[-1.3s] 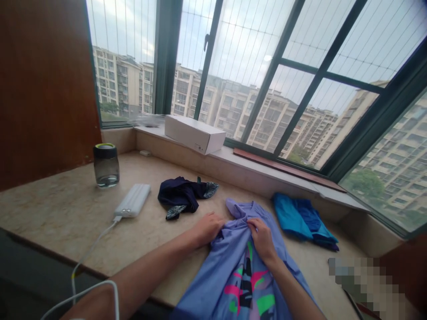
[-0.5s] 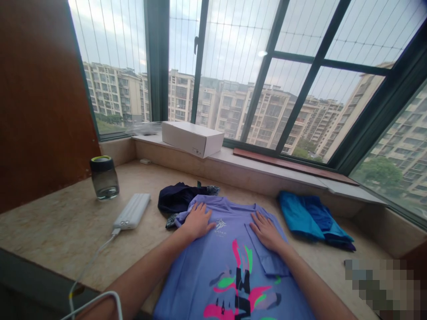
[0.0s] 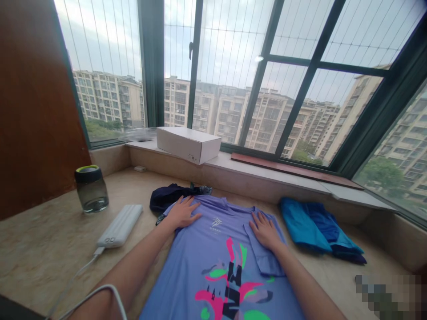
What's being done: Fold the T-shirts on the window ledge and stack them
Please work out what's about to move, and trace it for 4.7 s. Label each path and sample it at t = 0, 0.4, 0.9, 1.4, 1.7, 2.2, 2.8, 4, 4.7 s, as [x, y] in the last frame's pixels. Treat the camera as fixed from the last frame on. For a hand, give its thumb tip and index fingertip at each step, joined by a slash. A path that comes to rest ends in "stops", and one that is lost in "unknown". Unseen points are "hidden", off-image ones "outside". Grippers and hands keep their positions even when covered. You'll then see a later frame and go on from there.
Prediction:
lavender printed T-shirt: [223, 262] [230, 259] [231, 259] [232, 257] [239, 258] [237, 251] [241, 250] [238, 271] [241, 254]
left hand: [201, 215]/[201, 203] [190, 203]/[192, 195] [182, 207]/[182, 207] [186, 181]/[185, 187] [210, 187]/[216, 189] [221, 219]/[219, 210] [233, 210]/[227, 201] [225, 243]/[222, 228] [195, 237]/[200, 236]
right hand: [251, 222]/[253, 213] [252, 214]/[254, 206] [259, 244]/[259, 231] [258, 241]/[258, 228] [258, 240]/[258, 227] [259, 239]/[258, 227] [261, 237]/[260, 225] [258, 247]/[257, 232] [215, 201]/[213, 201]

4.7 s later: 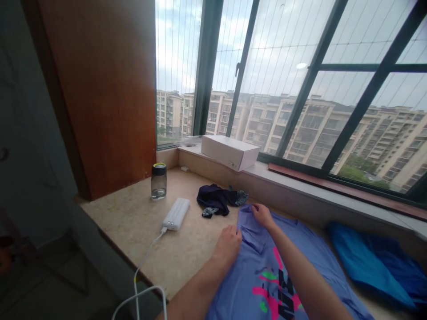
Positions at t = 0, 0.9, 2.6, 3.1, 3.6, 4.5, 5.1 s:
lavender printed T-shirt: [280, 267] [279, 262] [291, 311] outside outside [294, 304] [294, 270]
left hand: [235, 236]/[239, 236] [248, 241]/[247, 228] outside unknown

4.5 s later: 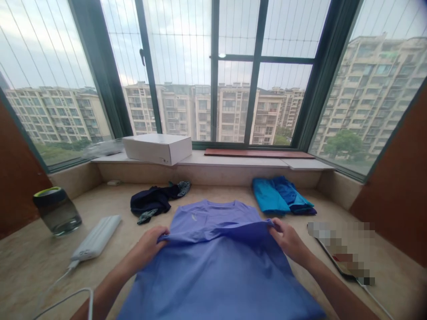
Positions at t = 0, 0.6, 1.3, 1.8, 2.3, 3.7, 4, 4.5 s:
lavender printed T-shirt: [217, 258] [218, 233] [212, 224] [217, 244] [208, 240] [216, 257] [218, 264] [218, 256]
left hand: [169, 237]/[171, 237] [191, 214]/[192, 208] [171, 247]/[176, 243] [155, 200]/[152, 194] [181, 231]/[186, 218] unknown
right hand: [266, 224]/[263, 227] [255, 210]/[254, 202] [263, 239]/[258, 239] [275, 203]/[273, 209] [242, 226]/[242, 217] outside/[235, 317] [274, 276]/[266, 278] [254, 230]/[246, 226]

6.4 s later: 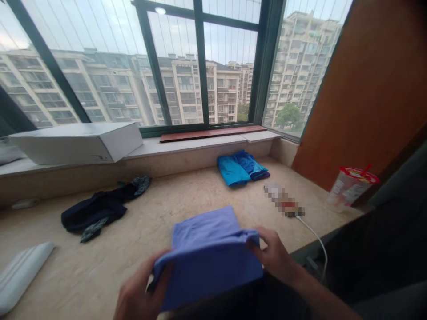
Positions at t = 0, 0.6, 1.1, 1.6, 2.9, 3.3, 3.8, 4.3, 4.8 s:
lavender printed T-shirt: [208, 258] [207, 243] [218, 256] [206, 269] [199, 223] [213, 197] [219, 197] [210, 202] [244, 156]
right hand: [243, 240]/[243, 246] [239, 289]/[222, 249] [235, 304]/[223, 300] [239, 269]/[235, 274] [210, 211]/[206, 209] [229, 184]/[218, 187] [224, 192]/[226, 177] [222, 196]/[218, 188] [247, 152]/[248, 150]

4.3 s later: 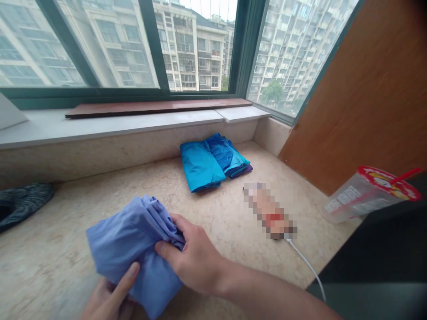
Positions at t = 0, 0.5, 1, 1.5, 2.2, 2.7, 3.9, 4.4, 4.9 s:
lavender printed T-shirt: [137, 251] [216, 148] [213, 151] stops
navy T-shirt with patterned shoulders: [21, 204] [21, 204] [21, 204] [21, 204] [21, 204] hidden outside hidden hidden
left hand: [142, 260]/[137, 239] [134, 272]/[153, 254] [135, 284]/[156, 273] [141, 290]/[158, 282] [6, 256]/[33, 238] outside unknown
right hand: [153, 248]/[152, 224] [218, 141]/[221, 137] [200, 157]/[202, 152] [267, 196]/[258, 198] outside/[137, 298] [120, 306]/[120, 293] outside/[84, 298] [47, 217]/[100, 186] unknown

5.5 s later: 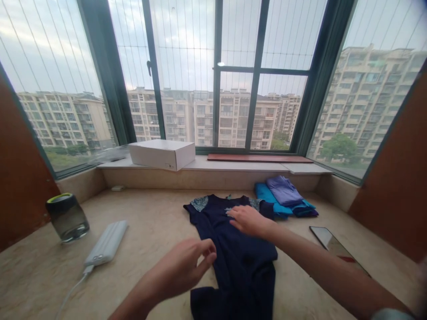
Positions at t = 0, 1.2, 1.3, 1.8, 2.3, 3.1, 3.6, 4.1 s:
navy T-shirt with patterned shoulders: [237, 253] hidden hidden [240, 258] [239, 265] [239, 265] [237, 260] [235, 264]
right hand: [230, 223]/[226, 217] [312, 290]/[299, 291] [314, 289]/[303, 290] [276, 319]/[262, 308] [275, 289]/[264, 266] [270, 211]/[276, 213] [259, 215]/[257, 214] [248, 228]/[245, 218]

